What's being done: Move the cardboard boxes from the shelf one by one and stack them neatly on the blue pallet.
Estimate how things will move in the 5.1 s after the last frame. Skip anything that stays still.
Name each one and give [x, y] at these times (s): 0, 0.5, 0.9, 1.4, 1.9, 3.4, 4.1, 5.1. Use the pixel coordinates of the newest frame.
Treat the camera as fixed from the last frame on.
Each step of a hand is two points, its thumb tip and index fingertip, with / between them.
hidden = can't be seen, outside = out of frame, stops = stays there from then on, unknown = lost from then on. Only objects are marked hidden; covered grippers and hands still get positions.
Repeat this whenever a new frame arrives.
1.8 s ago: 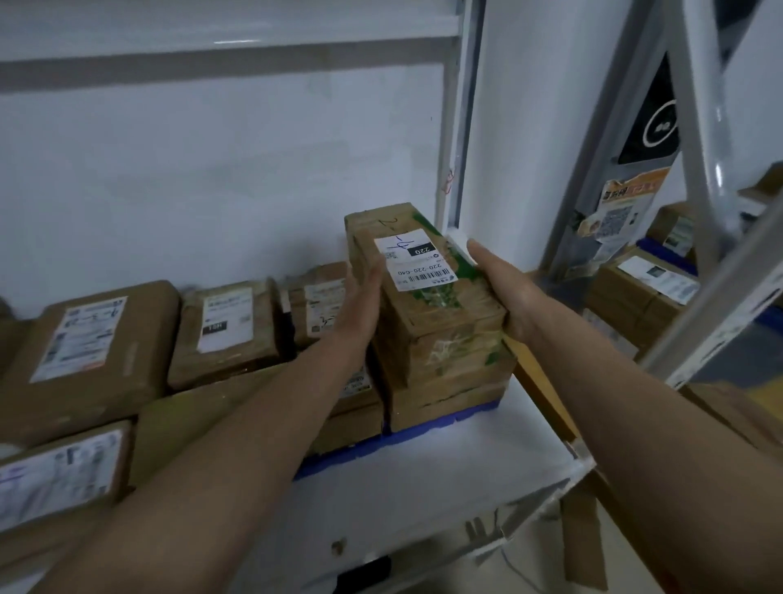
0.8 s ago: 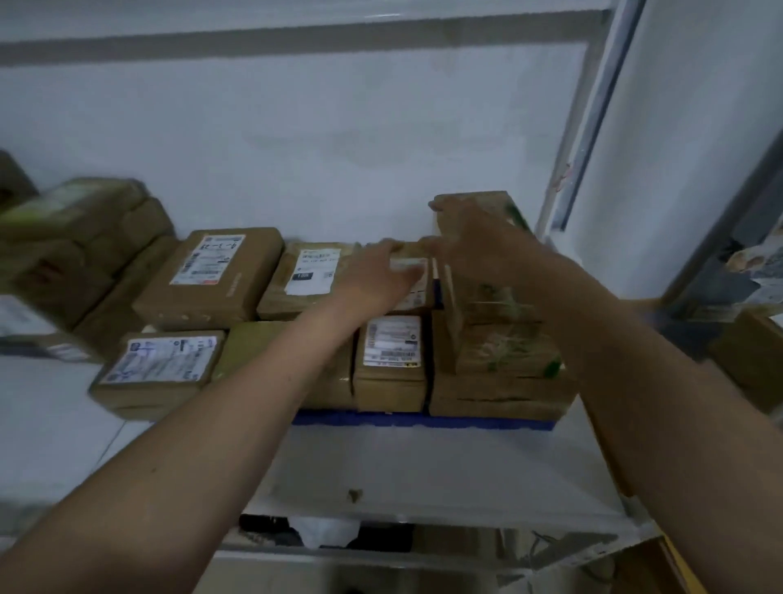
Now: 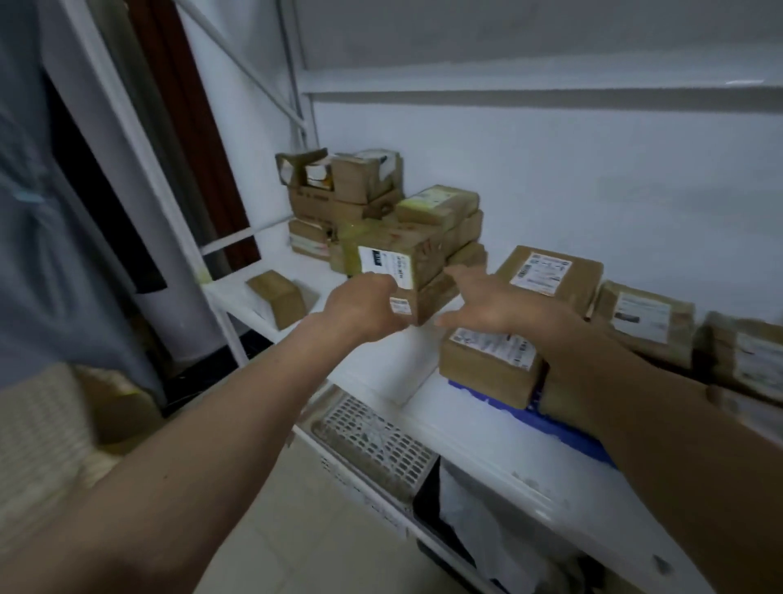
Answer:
cardboard box with red marks and yellow tape: [391, 250] [391, 250] [391, 250] [391, 250] [394, 254] [536, 232] [526, 271] [544, 261]
left hand: [410, 318]/[398, 294] [265, 326]/[261, 300] [270, 316]/[269, 297] [349, 257]/[350, 225] [369, 252]/[369, 229] [518, 173]/[522, 181] [506, 223]/[520, 234] [510, 188]/[536, 217]
right hand: [427, 321]/[441, 267] [281, 322]/[306, 273] [284, 313]/[310, 274] [374, 226]/[400, 211] [389, 223]/[438, 223] [557, 195]/[558, 230] [549, 230]/[551, 252] [575, 216]/[557, 232]

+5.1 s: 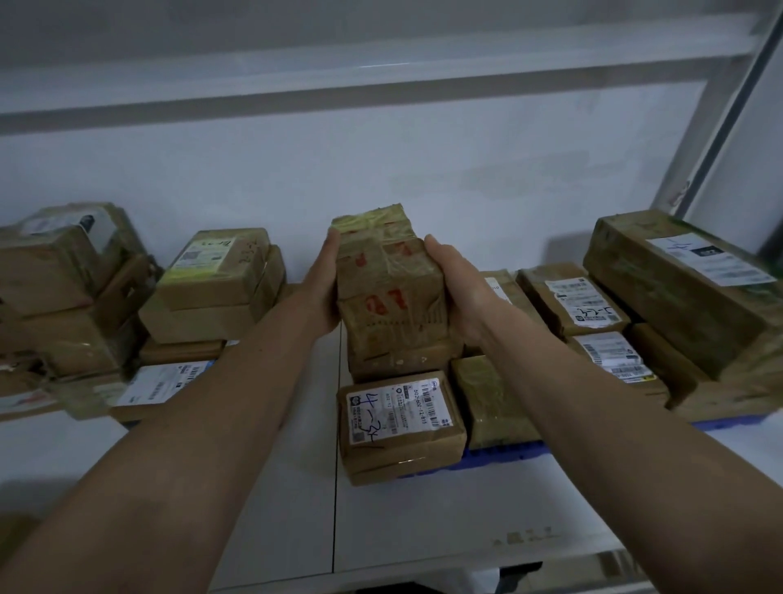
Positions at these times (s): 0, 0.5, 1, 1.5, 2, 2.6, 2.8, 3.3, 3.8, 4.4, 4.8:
cardboard box with 070 label: [61, 255] [61, 255] [61, 255] [61, 255] [61, 255] [61, 255] [61, 255] [54, 256] [36, 212] [109, 211] [309, 280]
left hand: [334, 224]/[377, 249] [347, 242]/[390, 268] [350, 246]/[380, 269] [263, 339]/[247, 325] [122, 410]/[100, 379] outside outside [7, 304]/outside [28, 262]/outside [48, 292]/outside [189, 366]/[154, 202]
right hand: [425, 237]/[404, 257] [408, 241]/[410, 269] [401, 253]/[403, 269] [261, 312]/[256, 270] [154, 417]/[163, 354] outside/[20, 359] outside/[36, 337] [19, 242]/[78, 256] [22, 238]/[49, 228] [21, 235]/[135, 224] [363, 215]/[350, 250]

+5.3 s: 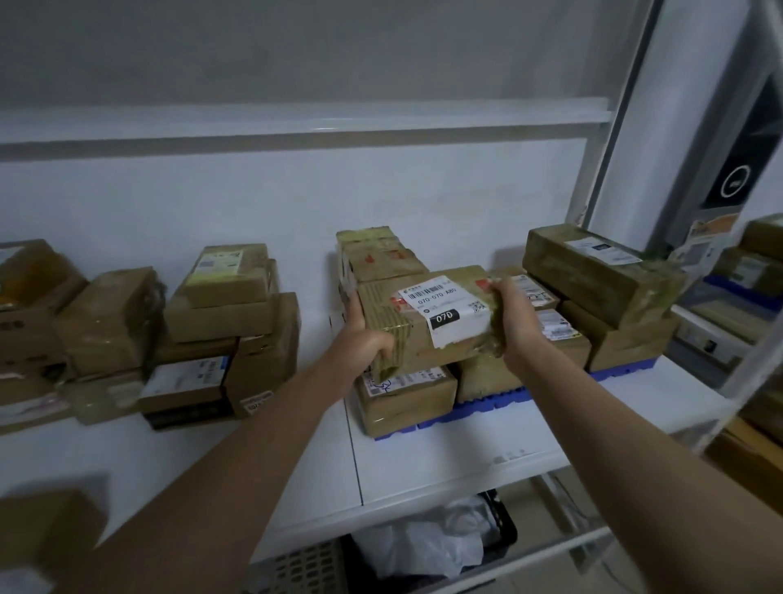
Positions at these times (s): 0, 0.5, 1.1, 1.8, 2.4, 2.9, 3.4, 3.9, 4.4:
cardboard box with 070 label: [428, 318] [417, 335] [415, 336] [417, 339] stops
left hand: [383, 357]/[368, 289] [386, 364]/[372, 312] [387, 379]/[380, 332] [396, 372]/[371, 323] [346, 309]/[331, 299] [200, 365]/[182, 354] [9, 434]/[7, 424] [28, 417]/[28, 423] [168, 312]/[154, 298]
right hand: [488, 281]/[474, 293] [468, 302]/[454, 312] [462, 303]/[455, 313] [459, 298]/[459, 307] [413, 285]/[410, 261] [233, 366]/[229, 321] [53, 423]/[64, 367] [75, 404]/[91, 362] [221, 282]/[218, 280]

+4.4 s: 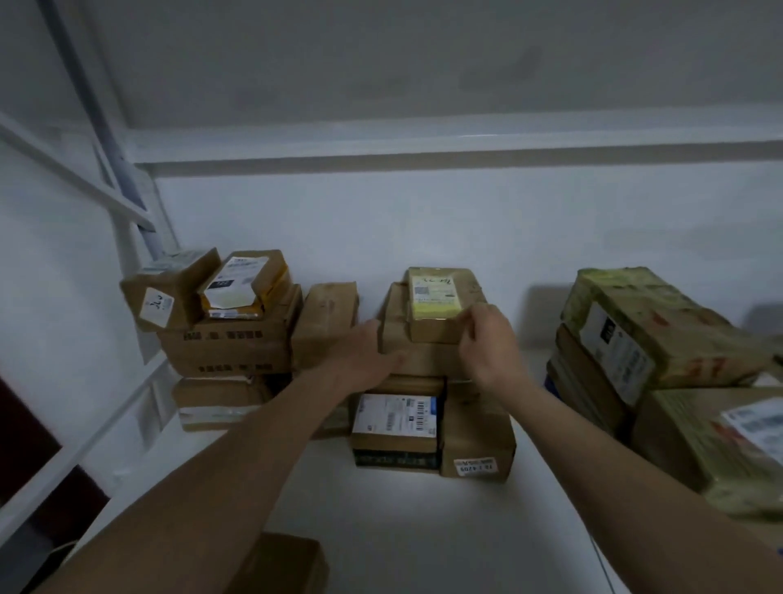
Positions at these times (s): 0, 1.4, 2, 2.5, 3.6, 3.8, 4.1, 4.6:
narrow brown box with printed handling symbols: [325, 322] [357, 256] [607, 189] outside outside [776, 301] [727, 309] [731, 310]
left hand: [410, 351]/[385, 328] [351, 327]/[331, 271] [604, 332]/[561, 231] outside outside outside [736, 333]/[712, 315] [752, 309]/[713, 315]
right hand: [468, 324]/[460, 320] [369, 288]/[378, 267] [642, 258]/[680, 220] outside outside outside [753, 337]/[759, 292] [780, 320]/[754, 320]

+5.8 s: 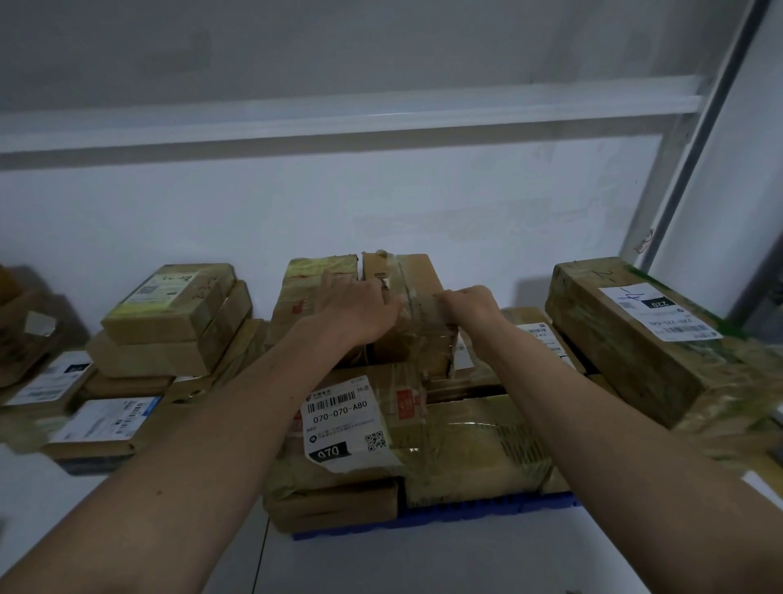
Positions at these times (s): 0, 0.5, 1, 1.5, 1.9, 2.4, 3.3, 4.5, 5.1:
cardboard box with red marks and yellow tape: [312, 291] [312, 291] [312, 291] [312, 291] [312, 311] [301, 316] stops
narrow brown box with printed handling symbols: [410, 306] [413, 271] [404, 307] [398, 311] [391, 308] [389, 308] [389, 309] [390, 306] [381, 305]
left hand: [403, 291]/[378, 290] [405, 244]/[404, 245] [404, 308]/[385, 277] [371, 296]/[313, 281] [351, 286]/[302, 275] [290, 285]/[305, 317] [274, 271]/[302, 304] [309, 289]/[294, 306] [301, 283]/[285, 300]
right hand: [439, 299]/[439, 303] [456, 272]/[440, 263] [446, 306]/[457, 292] [417, 296]/[413, 292] [409, 293]/[408, 290] [424, 288]/[406, 305] [419, 285]/[407, 304] [406, 294]/[412, 306] [406, 285]/[405, 290]

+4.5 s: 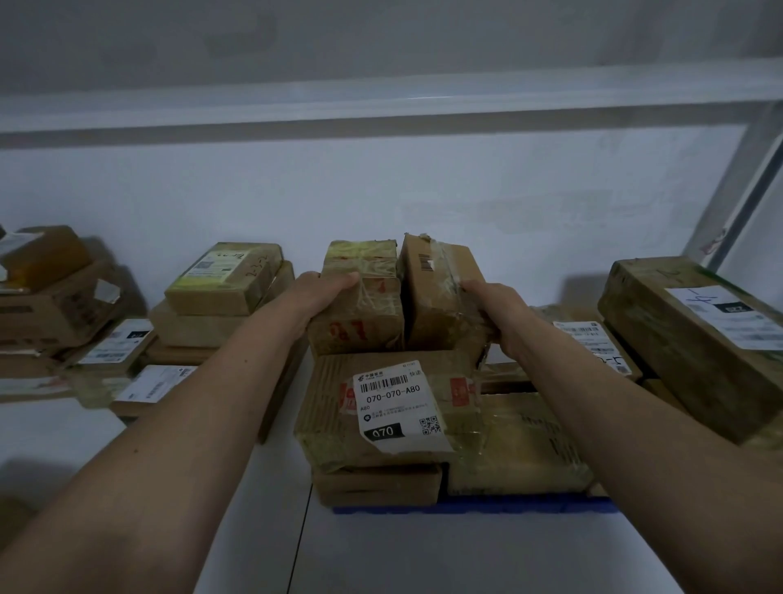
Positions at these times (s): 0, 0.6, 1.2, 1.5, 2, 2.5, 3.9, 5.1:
cardboard box with red marks and yellow tape: [358, 300] [356, 301] [352, 298] [343, 299] [340, 300] [340, 300] [347, 299] [347, 299]
narrow brown box with printed handling symbols: [443, 294] [435, 292] [435, 292] [426, 292] [429, 294] [426, 293] [394, 276] [394, 276]
left hand: [362, 272]/[345, 288] [355, 266]/[336, 282] [338, 282]/[348, 293] [325, 282]/[335, 294] [321, 258]/[334, 289] [322, 248]/[312, 239] outside [127, 350]/[127, 325]
right hand: [458, 282]/[462, 296] [459, 274]/[456, 279] [460, 281]/[454, 269] [455, 283]/[440, 272] [453, 278]/[448, 288] [433, 270]/[448, 244] outside [139, 308]/[175, 289]

